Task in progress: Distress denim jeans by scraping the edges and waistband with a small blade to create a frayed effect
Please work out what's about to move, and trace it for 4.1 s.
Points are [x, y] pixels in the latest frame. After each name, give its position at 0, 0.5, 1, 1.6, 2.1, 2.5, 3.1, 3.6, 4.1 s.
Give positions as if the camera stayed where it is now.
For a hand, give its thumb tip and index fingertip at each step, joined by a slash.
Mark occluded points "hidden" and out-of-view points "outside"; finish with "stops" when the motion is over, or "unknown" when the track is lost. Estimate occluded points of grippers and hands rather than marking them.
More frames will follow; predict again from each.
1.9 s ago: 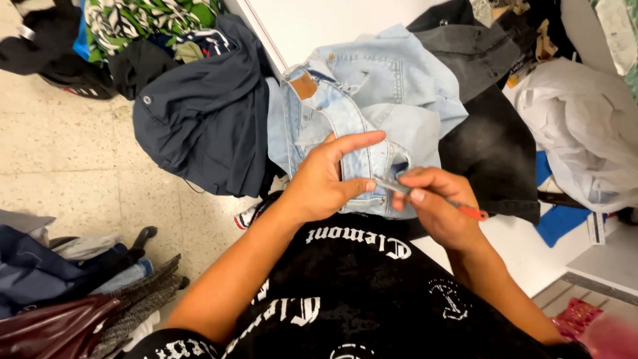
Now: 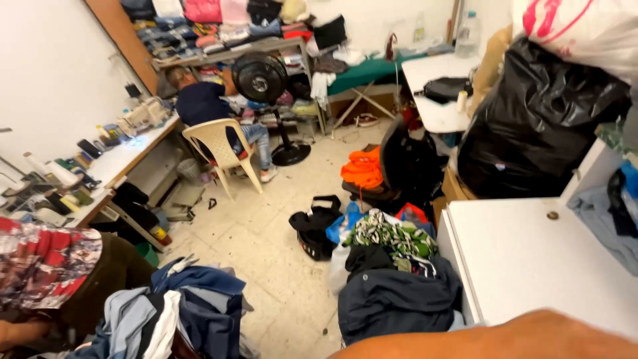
light blue denim jeans: hidden hidden outside outside outside outside [616, 354] [607, 350] [610, 350]

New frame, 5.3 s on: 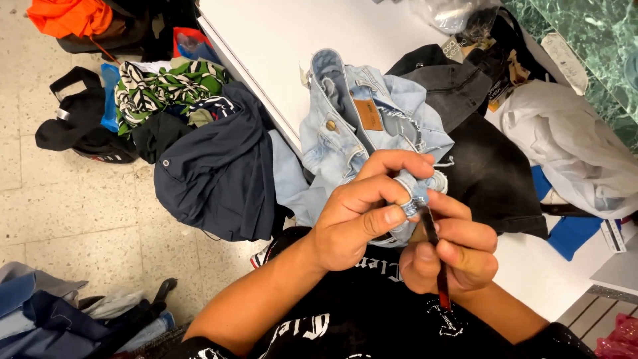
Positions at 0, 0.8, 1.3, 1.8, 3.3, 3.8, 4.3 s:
light blue denim jeans: [369, 130] [380, 131] [366, 165] [358, 161] [347, 121] [350, 126] [353, 134]
thin metal blade with red end: [435, 249] [441, 177] [452, 172] [445, 158] [380, 89] [396, 116] [420, 156]
left hand: [397, 211]/[409, 221] [404, 232]/[381, 229] [372, 246]/[384, 244] [418, 223]/[396, 181] unknown
right hand: [432, 249]/[446, 247] [412, 202]/[412, 172] [402, 184]/[428, 180] [409, 157]/[417, 159] [392, 120]/[376, 97] unknown

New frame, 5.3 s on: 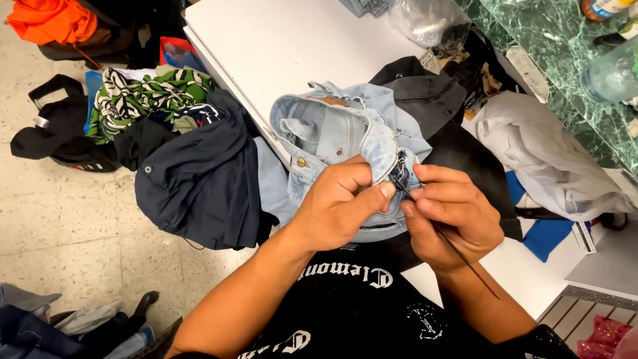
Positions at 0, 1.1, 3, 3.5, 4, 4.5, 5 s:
light blue denim jeans: [354, 145] [346, 150] hidden hidden [314, 151] [327, 146] [325, 145]
thin metal blade with red end: [454, 249] [463, 248] hidden hidden hidden [429, 230] [435, 231]
left hand: [392, 190]/[386, 210] [376, 205]/[359, 229] unknown
right hand: [400, 202]/[418, 209] [415, 225]/[430, 224] unknown

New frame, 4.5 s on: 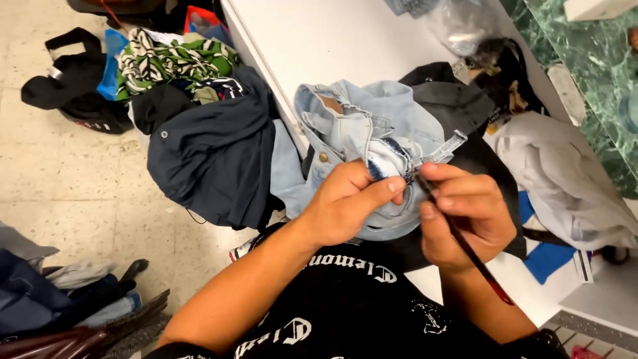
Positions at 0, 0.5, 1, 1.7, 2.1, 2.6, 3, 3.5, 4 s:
light blue denim jeans: [369, 140] [369, 137] [375, 143] [372, 153] [380, 149] [379, 149] [371, 154] [351, 152] [358, 163]
thin metal blade with red end: [462, 239] [468, 241] [465, 245] [472, 254] [487, 243] [467, 236] [484, 160] [443, 174] [442, 158]
left hand: [400, 182]/[400, 203] [398, 186]/[390, 211] [390, 200]/[384, 219] [386, 224]/[384, 239] [384, 212]/[386, 228] [385, 203]/[391, 218] [409, 201]/[411, 193] [394, 204]/[363, 229] [374, 171]/[374, 190]
right hand: [422, 202]/[443, 206] [421, 213]/[437, 216] [421, 215]/[439, 217] [435, 228]/[450, 230] [451, 222]/[461, 216] [425, 217]/[437, 213] [502, 195]/[496, 166] [401, 161]/[422, 168] [399, 149]/[419, 146]

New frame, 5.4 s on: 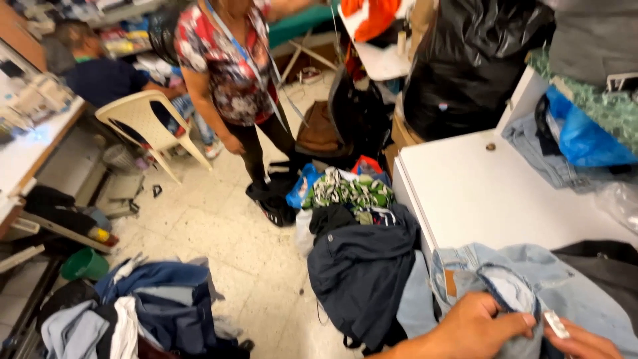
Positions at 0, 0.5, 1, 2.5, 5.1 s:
light blue denim jeans: [518, 294] [513, 290] [508, 287] [541, 283] [447, 293]

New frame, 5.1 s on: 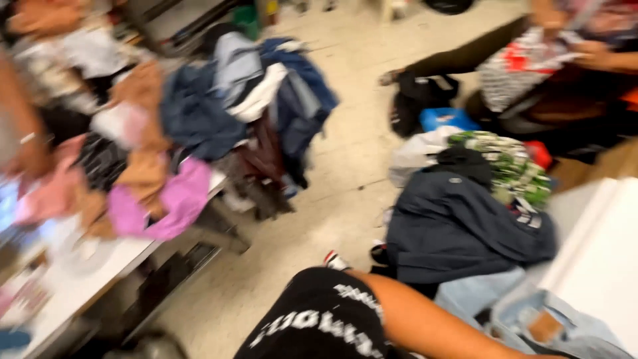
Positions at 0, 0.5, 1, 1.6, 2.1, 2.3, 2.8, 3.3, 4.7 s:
light blue denim jeans: [538, 324] outside outside outside outside outside outside outside outside

